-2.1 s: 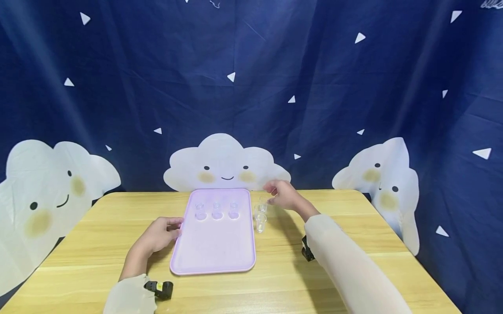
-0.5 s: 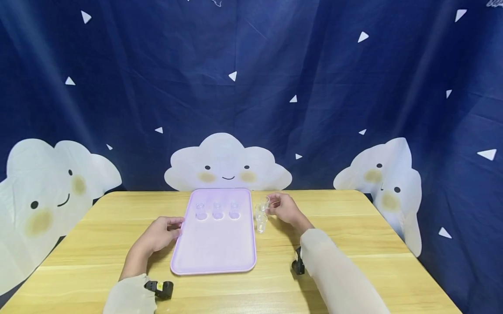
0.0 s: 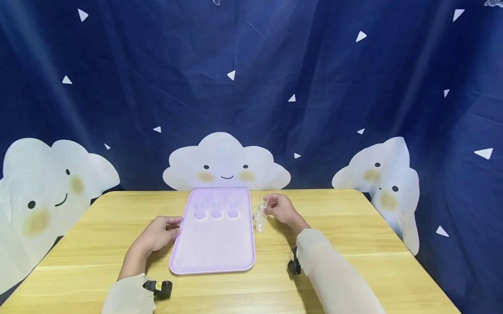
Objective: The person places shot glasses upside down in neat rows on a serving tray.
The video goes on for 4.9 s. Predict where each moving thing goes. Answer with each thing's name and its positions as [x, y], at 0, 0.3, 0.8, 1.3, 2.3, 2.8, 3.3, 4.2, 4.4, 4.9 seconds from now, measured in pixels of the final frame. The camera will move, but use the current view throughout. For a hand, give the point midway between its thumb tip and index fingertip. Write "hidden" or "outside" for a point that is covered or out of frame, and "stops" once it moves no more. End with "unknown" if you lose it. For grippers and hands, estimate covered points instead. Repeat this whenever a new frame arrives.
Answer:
clear shot glass: [264, 206] [263, 205] [265, 204] [267, 200] [251, 191] [237, 192] [219, 201] [202, 216] [198, 218] [194, 223]
right hand: [262, 206] [262, 207] [264, 206] [266, 201] [249, 191] [233, 196] [215, 204] [195, 219] [192, 221] [188, 225]

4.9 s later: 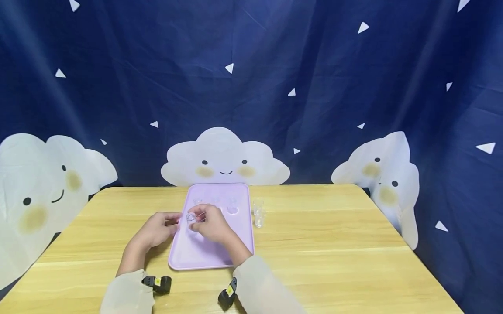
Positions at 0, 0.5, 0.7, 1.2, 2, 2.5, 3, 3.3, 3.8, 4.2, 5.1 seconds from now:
right hand: [187, 222] [189, 224] [190, 224] [190, 223] [193, 207] [215, 195] [239, 197] [250, 202] [260, 211] [262, 216] [258, 224]

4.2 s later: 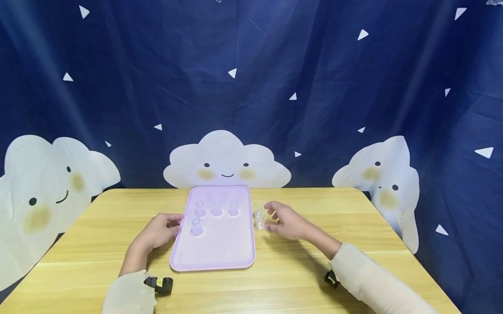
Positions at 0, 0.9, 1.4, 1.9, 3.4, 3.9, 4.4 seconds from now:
clear shot glass: [260, 222] [261, 222] [260, 221] [260, 219] [245, 199] [229, 206] [223, 216]
right hand: [263, 218] [260, 226] [258, 227] [258, 227] [236, 202] [224, 211] [221, 219]

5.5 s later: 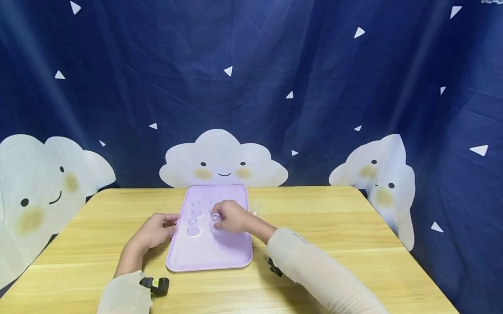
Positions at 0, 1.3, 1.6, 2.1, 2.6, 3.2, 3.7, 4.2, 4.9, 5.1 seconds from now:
right hand: [212, 223] [210, 225] [212, 215] [223, 196] [243, 188] [254, 195] [256, 203] [255, 210] stops

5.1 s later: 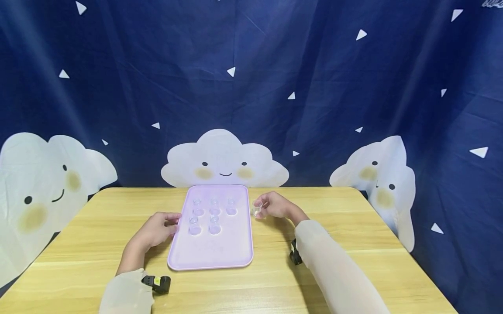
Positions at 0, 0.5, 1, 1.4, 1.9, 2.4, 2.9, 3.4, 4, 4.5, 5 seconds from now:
clear shot glass: [258, 210] [259, 209] [259, 204] [259, 203] [254, 203] [248, 206] [247, 207] [246, 209] [244, 210] [238, 215] [234, 220]
right hand: [255, 214] [255, 212] [255, 207] [256, 206] [252, 207] [247, 208] [245, 209] [245, 210] [241, 212] [236, 218] [232, 222]

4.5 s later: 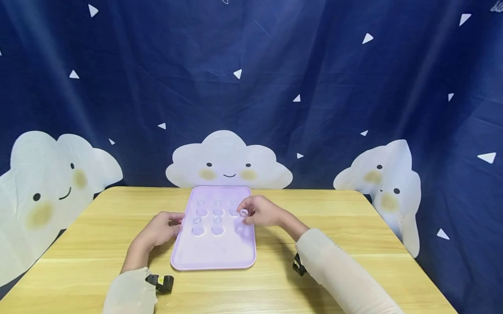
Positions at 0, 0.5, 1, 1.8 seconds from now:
clear shot glass: [242, 215] [237, 221] [236, 224] hidden

